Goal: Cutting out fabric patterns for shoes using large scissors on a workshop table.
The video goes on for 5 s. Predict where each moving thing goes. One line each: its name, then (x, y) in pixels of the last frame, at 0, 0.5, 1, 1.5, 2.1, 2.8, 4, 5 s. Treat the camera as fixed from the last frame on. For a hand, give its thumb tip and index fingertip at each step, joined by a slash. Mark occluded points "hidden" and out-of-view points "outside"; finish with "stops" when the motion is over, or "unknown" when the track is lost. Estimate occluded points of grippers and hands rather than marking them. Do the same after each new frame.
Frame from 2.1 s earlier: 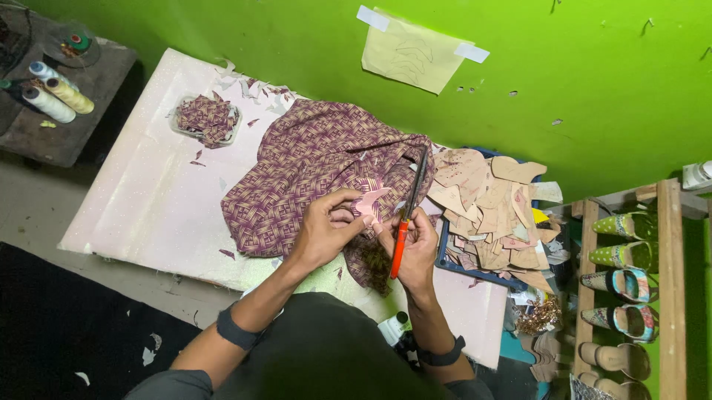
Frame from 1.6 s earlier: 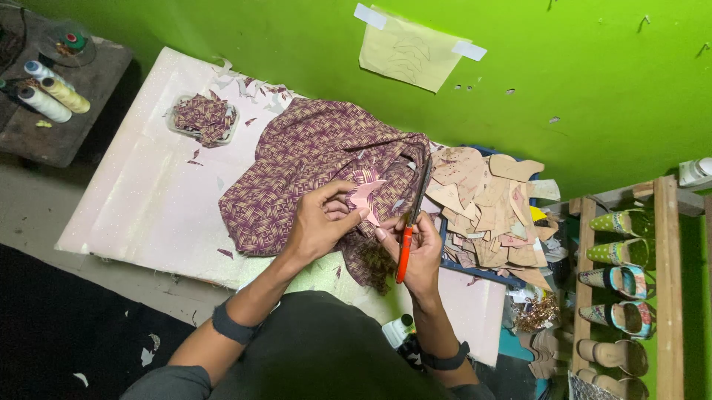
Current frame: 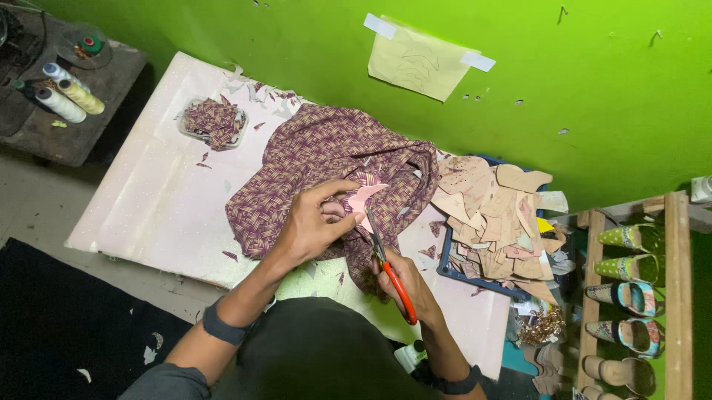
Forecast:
large scissors with orange and yellow handles: (383, 260) (384, 261) (385, 261) (385, 258) (383, 258) (437, 211) (431, 218) (397, 290)
pink pattern template with purple fabric piece: (363, 200) (362, 200) (362, 198) (368, 202) (369, 206) (369, 231) (371, 236) (325, 245)
left hand: (359, 217)/(358, 186) (361, 219)/(360, 186) (361, 217)/(360, 181) (367, 223)/(365, 182) (369, 229)/(367, 185) (366, 250)/(372, 212) (374, 227)/(370, 221) (339, 240)/(345, 235)
right hand: (379, 273)/(381, 274) (384, 281)/(382, 273) (388, 282)/(387, 279) (384, 282)/(383, 272) (379, 280)/(380, 274) (390, 228)/(403, 222) (390, 222)/(408, 220) (415, 326)/(394, 292)

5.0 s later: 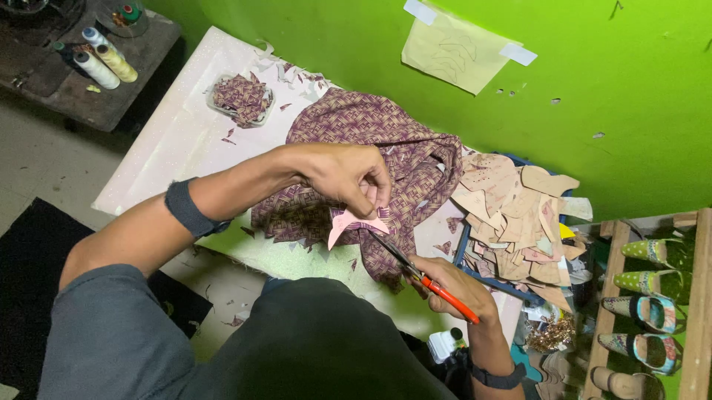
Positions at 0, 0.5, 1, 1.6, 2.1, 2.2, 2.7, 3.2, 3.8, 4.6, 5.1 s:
large scissors with orange and yellow handles: (417, 274) (414, 270) (411, 270) (406, 271) (402, 270) (402, 270) (401, 265) (401, 267) (421, 250) (412, 203) (417, 219)
pink pattern template with purple fabric piece: (350, 221) (351, 225) (349, 225) (350, 225) (351, 230) (352, 230) (356, 230) (359, 233) (352, 174) (375, 188) (362, 181)
left hand: (365, 217)/(371, 213) (364, 225)/(373, 219) (361, 227)/(368, 220) (363, 226)/(371, 221) (365, 230)/(374, 224) (365, 232)/(374, 226) (373, 231)/(381, 226) (376, 237)/(385, 235) (350, 163)/(352, 157) (367, 183)/(366, 171) (354, 181)/(349, 157)
right hand: (436, 309)/(412, 277) (419, 296)/(418, 276) (425, 301)/(417, 278) (423, 302)/(421, 283) (420, 300)/(418, 284) (419, 301)/(414, 282) (424, 291)/(417, 284) (424, 301)/(405, 280) (429, 287)/(417, 266) (381, 197)/(402, 195) (397, 240)/(420, 223)

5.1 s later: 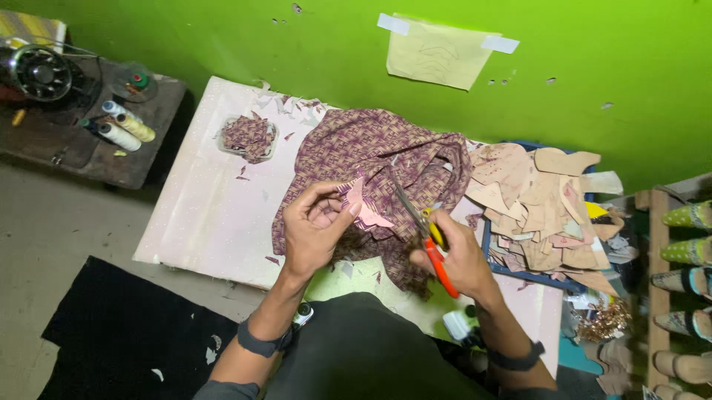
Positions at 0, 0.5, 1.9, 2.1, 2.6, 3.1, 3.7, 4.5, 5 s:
large scissors with orange and yellow handles: (426, 233) (427, 264) (409, 249) (405, 248) (399, 247) (398, 250) (451, 214) (437, 214) (425, 236)
pink pattern template with purple fabric piece: (363, 207) (362, 219) (372, 220) (372, 219) (373, 210) (375, 213) (389, 231) (388, 236) (373, 228)
left hand: (355, 208)/(347, 187) (356, 220)/(349, 196) (367, 225)/(326, 179) (366, 224)/(325, 179) (370, 217)/(323, 175) (373, 220)/(333, 180) (385, 238)/(362, 193) (387, 231)/(386, 218) (369, 221)/(369, 209)
right hand: (408, 257)/(431, 236) (426, 289)/(434, 270) (404, 282)/(404, 248) (404, 282)/(405, 253) (406, 277)/(399, 263) (404, 275)/(395, 262) (424, 241)/(422, 229) (398, 221)/(417, 216) (417, 254)/(420, 247)

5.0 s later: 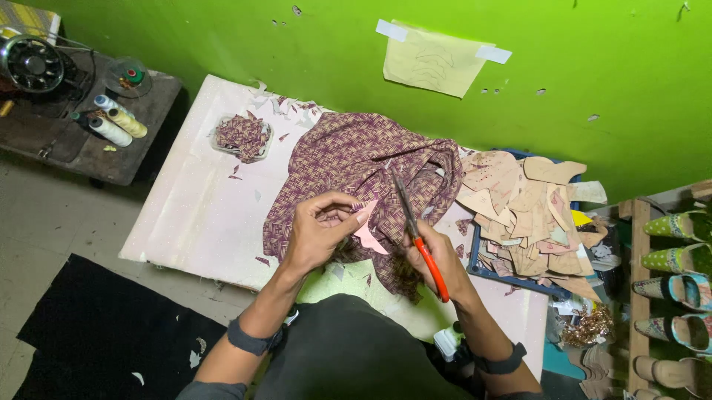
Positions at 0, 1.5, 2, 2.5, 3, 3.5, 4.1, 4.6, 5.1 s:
large scissors with orange and yellow handles: (415, 233) (409, 254) (411, 258) (409, 259) (427, 235) (436, 216) (439, 219) (440, 214) (433, 218)
pink pattern template with purple fabric piece: (365, 224) (357, 242) (356, 243) (355, 244) (361, 246) (375, 229) (381, 228) (385, 222) (372, 220)
left hand: (361, 218)/(361, 206) (364, 233)/(366, 223) (359, 234)/(365, 220) (364, 234)/(367, 223) (369, 241)/(371, 229) (360, 216)/(364, 229) (368, 235)/(367, 227) (382, 233)/(382, 222) (379, 224)/(375, 217)
right hand: (408, 250)/(410, 245) (408, 274)/(415, 266) (416, 281)/(414, 272) (422, 281)/(412, 276) (400, 258)/(414, 250) (399, 228)/(417, 225) (403, 231)/(424, 229) (398, 228)/(419, 224) (392, 233)/(416, 229)

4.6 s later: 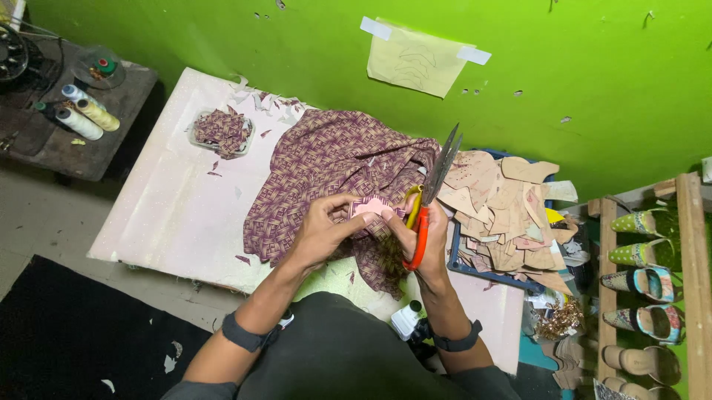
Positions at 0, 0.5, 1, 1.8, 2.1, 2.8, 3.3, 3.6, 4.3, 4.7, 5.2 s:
large scissors with orange and yellow handles: (426, 200) (419, 204) (417, 217) (382, 236) (379, 236) (385, 240) (383, 235) (401, 221) (416, 206) (393, 239) (385, 239)
pink pattern template with purple fabric piece: (373, 208) (359, 206) (355, 201) (345, 188) (344, 188) (342, 188) (345, 189) (352, 200) (367, 200) (355, 192) (357, 194)
left hand: (370, 218)/(369, 208) (367, 210)/(363, 204) (364, 208)/(355, 198) (354, 193)/(346, 184) (353, 193)/(344, 183) (354, 195)/(344, 188) (356, 198)/(349, 191) (364, 208)/(358, 197) (370, 208)/(369, 197) (360, 197)/(361, 185) (363, 200)/(363, 191)
right hand: (385, 214)/(406, 211) (380, 219)/(402, 214) (382, 225)/(400, 223) (384, 256)/(381, 257) (379, 256)/(377, 255) (384, 258)/(391, 260) (381, 257)/(386, 261) (382, 237)/(393, 238) (379, 211)/(397, 211) (387, 260)/(387, 252) (385, 262)/(383, 260)

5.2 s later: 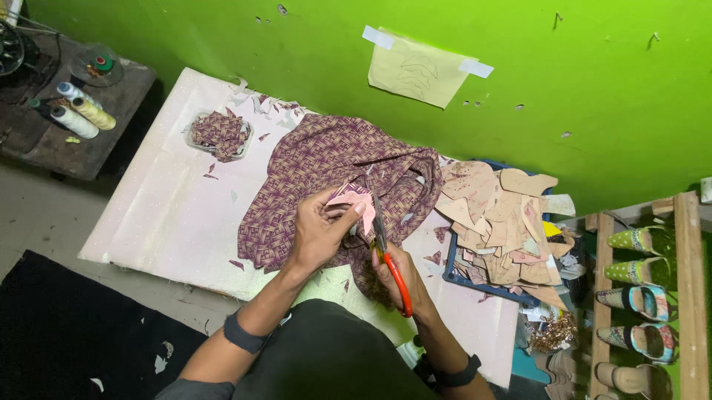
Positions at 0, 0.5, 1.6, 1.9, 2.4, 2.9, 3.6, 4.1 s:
large scissors with orange and yellow handles: (383, 247) (386, 248) (423, 225) (426, 224) (395, 244) (383, 246) (395, 257) (396, 257)
pink pattern template with purple fabric piece: (356, 201) (354, 201) (375, 228) (376, 223) (363, 210) (365, 211) (363, 218) (361, 223)
left hand: (362, 208)/(362, 198) (360, 208)/(360, 199) (375, 236)/(374, 229) (376, 227)/(380, 218) (364, 210)/(365, 203) (368, 212)/(367, 206) (366, 218)/(367, 213) (366, 226)/(364, 225)
right hand: (383, 270)/(381, 267) (383, 274)/(392, 271) (384, 238)/(400, 233) (387, 231)/(404, 229) (389, 264)/(381, 255) (385, 268)/(375, 267) (394, 281)/(396, 274) (386, 285)/(404, 272)

